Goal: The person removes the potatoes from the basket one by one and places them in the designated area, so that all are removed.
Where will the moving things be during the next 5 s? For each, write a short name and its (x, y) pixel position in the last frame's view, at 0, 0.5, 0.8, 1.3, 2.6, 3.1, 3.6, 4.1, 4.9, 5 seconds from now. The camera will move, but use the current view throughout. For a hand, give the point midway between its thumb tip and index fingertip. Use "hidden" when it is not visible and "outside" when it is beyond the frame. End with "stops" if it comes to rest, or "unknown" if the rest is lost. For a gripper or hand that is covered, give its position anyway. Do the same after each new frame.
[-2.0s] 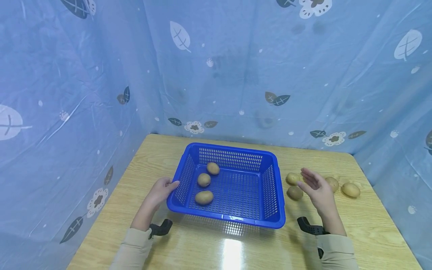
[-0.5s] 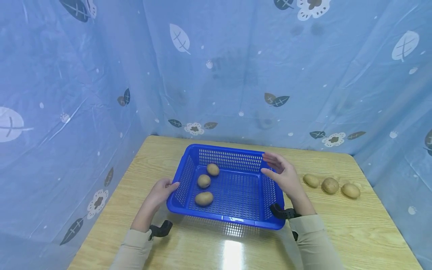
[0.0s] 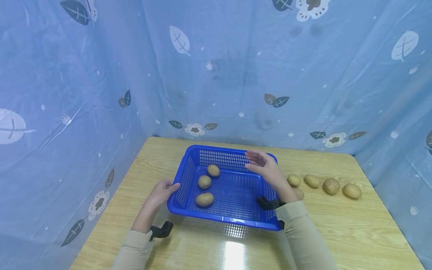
potato: (213, 171) (213, 171) (213, 171) (213, 171) (213, 170) (213, 170) (213, 170) (214, 172) (216, 164) (216, 162)
right hand: (248, 158) (236, 154) (229, 153) (224, 159) (214, 169) (213, 170) (213, 170) (213, 172) (215, 164) (216, 162)

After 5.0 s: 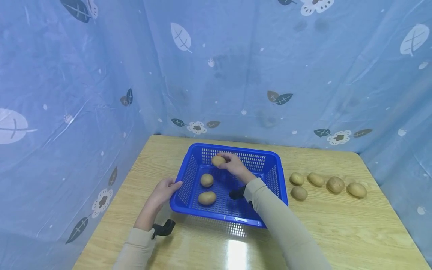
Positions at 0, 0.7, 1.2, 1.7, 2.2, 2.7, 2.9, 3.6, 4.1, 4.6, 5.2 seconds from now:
potato: (219, 160) (224, 155) (232, 154) (247, 155) (268, 157) (294, 164) (300, 173) (310, 188) (317, 194) stops
right hand: (218, 161) (224, 155) (232, 154) (247, 156) (269, 156) (296, 163) (302, 171) (313, 186) (320, 193) (322, 194) (323, 195)

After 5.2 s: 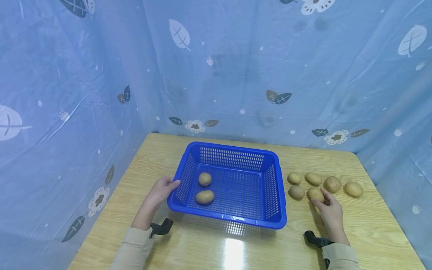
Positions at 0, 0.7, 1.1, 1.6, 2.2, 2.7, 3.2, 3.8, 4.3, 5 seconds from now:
right hand: (320, 194) (326, 191) (323, 183) (317, 173) (296, 163) (261, 159) (236, 154) (218, 146) (211, 153) (205, 169)

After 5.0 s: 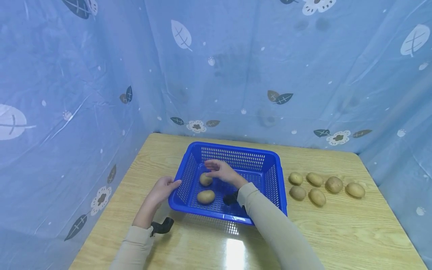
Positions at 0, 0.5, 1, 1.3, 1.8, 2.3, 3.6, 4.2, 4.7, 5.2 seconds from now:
potato: (206, 179) (206, 179) (205, 179) (205, 179) (207, 178) (209, 169) (225, 152) (239, 154) (269, 163) (293, 172)
right hand: (206, 169) (204, 176) (203, 179) (202, 179) (204, 177) (207, 168) (223, 150) (239, 152) (270, 162) (296, 170)

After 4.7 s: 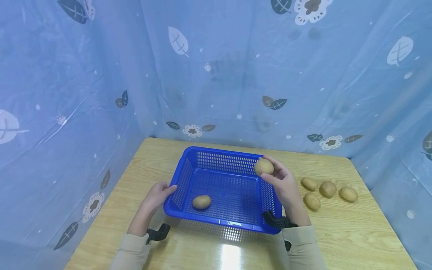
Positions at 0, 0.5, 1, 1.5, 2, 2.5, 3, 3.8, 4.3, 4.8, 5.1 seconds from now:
potato: (264, 167) (288, 175) (302, 185) (312, 195) (321, 199) (333, 204) (332, 205) (330, 204) (332, 206) stops
right hand: (265, 166) (290, 174) (305, 183) (315, 191) (324, 197) (337, 203) (337, 202) (335, 201) (337, 203) (339, 203) (343, 202)

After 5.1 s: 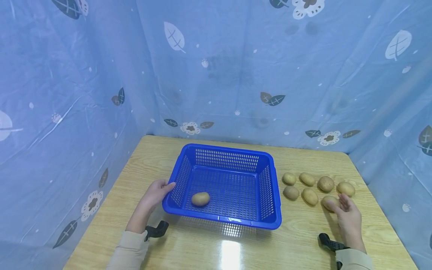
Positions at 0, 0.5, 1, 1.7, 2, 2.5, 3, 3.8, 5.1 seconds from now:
right hand: (340, 198) (342, 191) (329, 183) (306, 170) (294, 165) (273, 159) (246, 157) (216, 159) (198, 194)

